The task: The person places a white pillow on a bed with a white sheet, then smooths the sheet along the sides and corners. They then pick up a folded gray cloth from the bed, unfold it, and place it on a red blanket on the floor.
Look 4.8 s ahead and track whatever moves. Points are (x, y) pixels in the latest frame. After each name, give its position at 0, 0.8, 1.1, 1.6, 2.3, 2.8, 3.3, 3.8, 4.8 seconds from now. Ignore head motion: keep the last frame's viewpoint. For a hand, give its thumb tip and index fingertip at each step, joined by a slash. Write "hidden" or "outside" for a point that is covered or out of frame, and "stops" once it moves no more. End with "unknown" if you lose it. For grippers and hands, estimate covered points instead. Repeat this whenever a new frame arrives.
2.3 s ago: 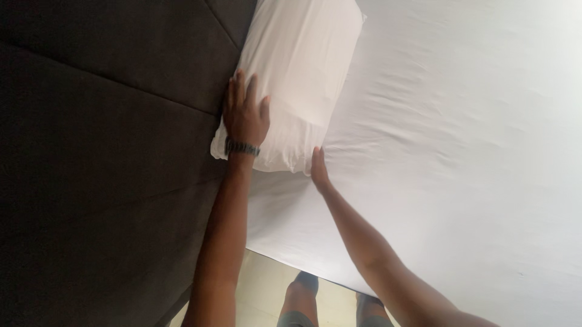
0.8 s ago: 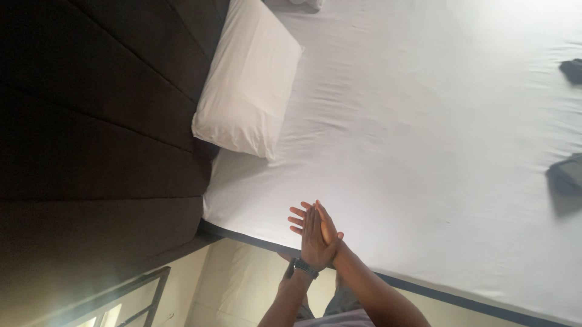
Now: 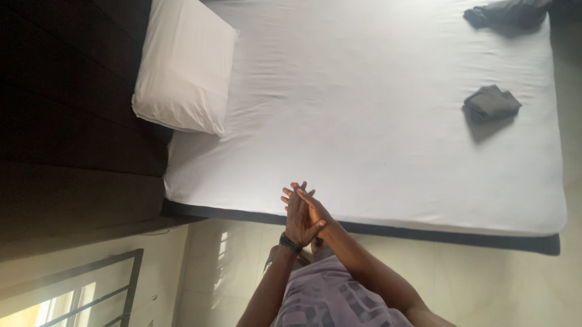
left hand: (325, 220)/(311, 188) (311, 263)/(291, 233) (306, 252)/(282, 230) (294, 241)/(279, 226) (322, 220)/(319, 200) (329, 225)/(325, 203) (361, 233)/(367, 211) (397, 241)/(405, 219) (430, 247)/(433, 221)
right hand: (299, 189)/(292, 185) (300, 243)/(286, 236) (311, 233)/(301, 228) (343, 209)/(345, 205) (354, 190)/(368, 176) (402, 207)/(424, 210) (394, 205)/(396, 190) (457, 222)/(482, 228) (496, 242)/(506, 244)

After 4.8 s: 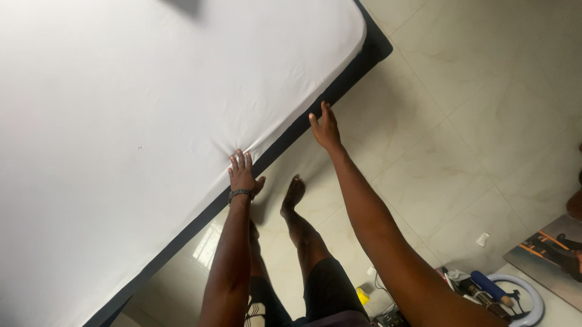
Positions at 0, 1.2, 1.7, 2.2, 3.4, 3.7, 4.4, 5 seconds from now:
left hand: (264, 179)/(247, 151) (271, 170)/(248, 149) (282, 153)/(248, 152) (357, 84)/(330, 68) (367, 54)/(333, 49) (370, 48)/(335, 44) outside/(368, 21) outside
right hand: (311, 115)/(325, 101) (366, 14)/(363, 28) (368, 16)/(352, 29) (356, 21)/(349, 31) (404, 14)/(388, 23) outside/(394, 4) outside outside

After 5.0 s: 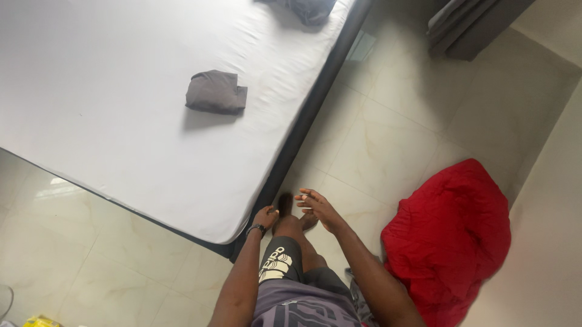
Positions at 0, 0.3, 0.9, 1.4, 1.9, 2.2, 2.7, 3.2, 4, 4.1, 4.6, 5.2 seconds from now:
crumpled gray cloth: (305, 9) (305, 9) (305, 9) (305, 9) (288, 15) (284, 99) (286, 28) (257, 34) (281, 30) (284, 9) outside outside
left hand: (279, 210)/(272, 204) (269, 168)/(265, 167) (240, 114)/(230, 110) (281, 137)/(273, 139) (298, 125)/(291, 128) (271, 88)/(273, 90) (228, 52)/(239, 46) outside (253, 2)/outside (237, 26)/(246, 57) outside outside
right hand: (304, 197)/(300, 191) (306, 176)/(302, 173) (304, 115)/(301, 115) (312, 32)/(314, 19) (296, 31)/(296, 28) (287, 51)/(295, 65) outside (308, 3)/(309, 25) outside outside outside outside

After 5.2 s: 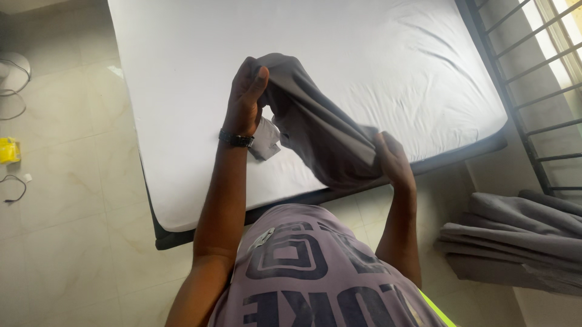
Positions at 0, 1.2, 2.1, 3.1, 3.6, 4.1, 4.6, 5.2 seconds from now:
crumpled gray cloth: (320, 127) (350, 159) (329, 160) (324, 160) (330, 144) (316, 165) (313, 159) (285, 168)
left hand: (262, 68)/(264, 72) (296, 145)/(301, 136) (271, 134)/(267, 119) (261, 128)/(253, 107) (232, 105)/(233, 87) (257, 153)/(245, 112) (248, 131)/(243, 127) (234, 115)/(232, 112)
right hand: (380, 135)/(372, 142) (394, 155)/(401, 128) (392, 141)/(410, 123) (399, 142)/(418, 122) (424, 134)/(439, 109) (368, 151)/(370, 136) (388, 151)/(377, 146) (318, 187)/(308, 190)

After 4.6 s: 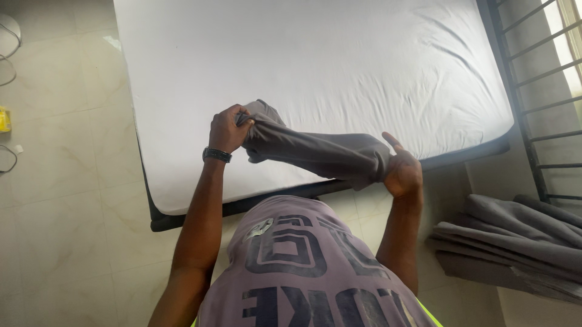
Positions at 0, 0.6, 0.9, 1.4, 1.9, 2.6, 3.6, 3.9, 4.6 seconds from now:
crumpled gray cloth: (318, 153) (289, 159) (282, 154) (298, 132) (324, 130) (319, 122) (321, 134) (298, 137) (312, 124)
left hand: (253, 120)/(248, 115) (239, 102)/(237, 98) (234, 98)/(233, 95) (203, 90)/(208, 90) (218, 81)/(209, 55) (251, 90)/(238, 105) (287, 123)/(286, 118) (280, 95)/(281, 107) (298, 135)/(305, 123)
right hand: (396, 150)/(384, 142) (320, 180)/(310, 183) (314, 191)/(307, 193) (391, 149)/(384, 155) (435, 117)/(436, 102) (396, 103)/(394, 108) (361, 119)/(357, 110) (362, 108)/(336, 102) (335, 126)/(313, 116)

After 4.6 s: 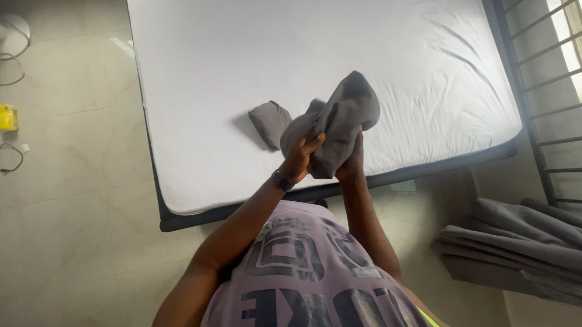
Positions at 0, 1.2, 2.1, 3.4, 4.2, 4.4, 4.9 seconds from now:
crumpled gray cloth: (334, 124) (258, 162) (245, 173) (263, 158) (272, 185) (266, 202) (264, 271)
folded gray cloth: (269, 124) (269, 124) (270, 121) (268, 140) (271, 172) (264, 192) (255, 277)
left hand: (321, 135)/(326, 124) (248, 159)/(250, 159) (239, 174)/(239, 176) (251, 150)/(260, 148) (276, 187)/(275, 178) (268, 197)/(268, 187) (246, 290)/(243, 265)
right hand: (358, 127)/(334, 116) (306, 156)/(305, 152) (274, 118)/(292, 106) (273, 130)/(274, 127) (267, 202)/(251, 180) (260, 216)/(241, 191) (260, 251)/(252, 241)

